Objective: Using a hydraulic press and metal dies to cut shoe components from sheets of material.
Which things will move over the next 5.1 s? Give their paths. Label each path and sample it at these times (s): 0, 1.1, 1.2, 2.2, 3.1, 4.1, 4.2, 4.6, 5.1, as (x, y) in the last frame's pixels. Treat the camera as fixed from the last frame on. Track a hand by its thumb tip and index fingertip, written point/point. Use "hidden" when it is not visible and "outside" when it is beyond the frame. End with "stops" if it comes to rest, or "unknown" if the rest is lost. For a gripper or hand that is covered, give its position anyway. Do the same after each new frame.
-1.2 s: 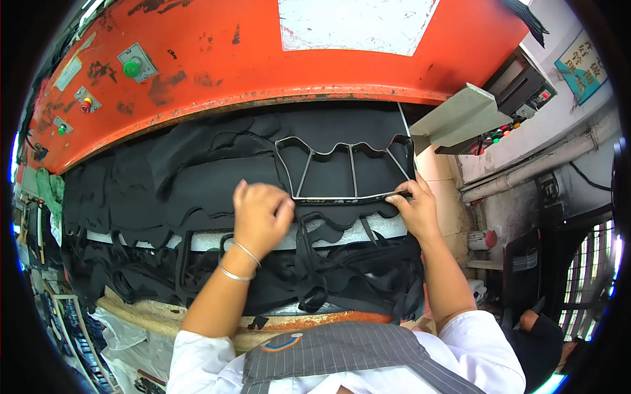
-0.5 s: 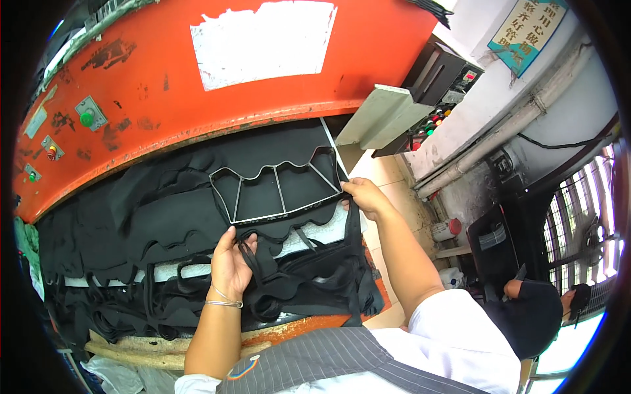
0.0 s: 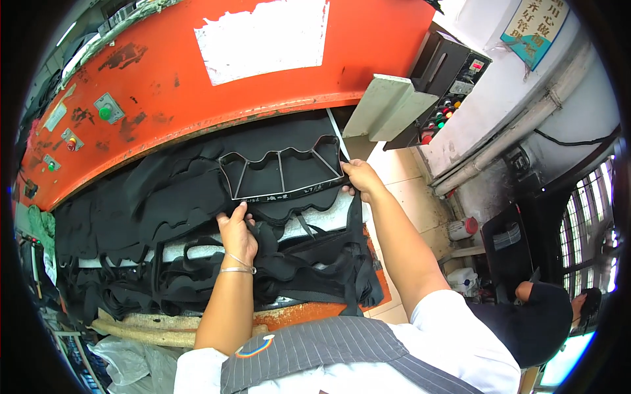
metal cutting die: (282, 172) (288, 182) (289, 182) (287, 179) (301, 183) (289, 174) (288, 174) hidden hidden
left hand: (243, 203)/(229, 198) (246, 224)/(239, 219) (247, 217)/(240, 211) (248, 221)/(241, 219) (265, 226)/(251, 215) (254, 213)/(246, 205) (253, 214)/(244, 204) (78, 210)/(68, 208) (42, 202)/(37, 198)
right hand: (340, 162)/(339, 171) (347, 194)/(355, 172) (345, 199)/(351, 175) (340, 194)/(342, 183) (368, 192)/(373, 168) (351, 186)/(357, 157) (349, 187)/(357, 156) (149, 202)/(134, 174) (80, 152)/(78, 143)

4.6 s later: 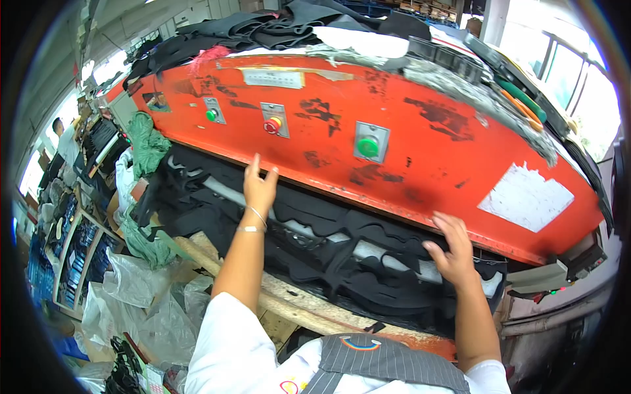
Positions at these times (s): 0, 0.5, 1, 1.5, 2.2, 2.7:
metal cutting die: hidden hidden hidden hidden (479, 289) (494, 280)
left hand: (277, 170)/(259, 156) (205, 114)/(200, 106) (378, 280)/(383, 273) (398, 309)/(389, 306) (450, 308)/(452, 302) (484, 295)/(485, 280)
right hand: (429, 244)/(440, 218) (361, 140)/(365, 131) (398, 285)/(407, 271) (407, 329)/(415, 314) (477, 314)/(480, 310) (497, 315)/(490, 312)

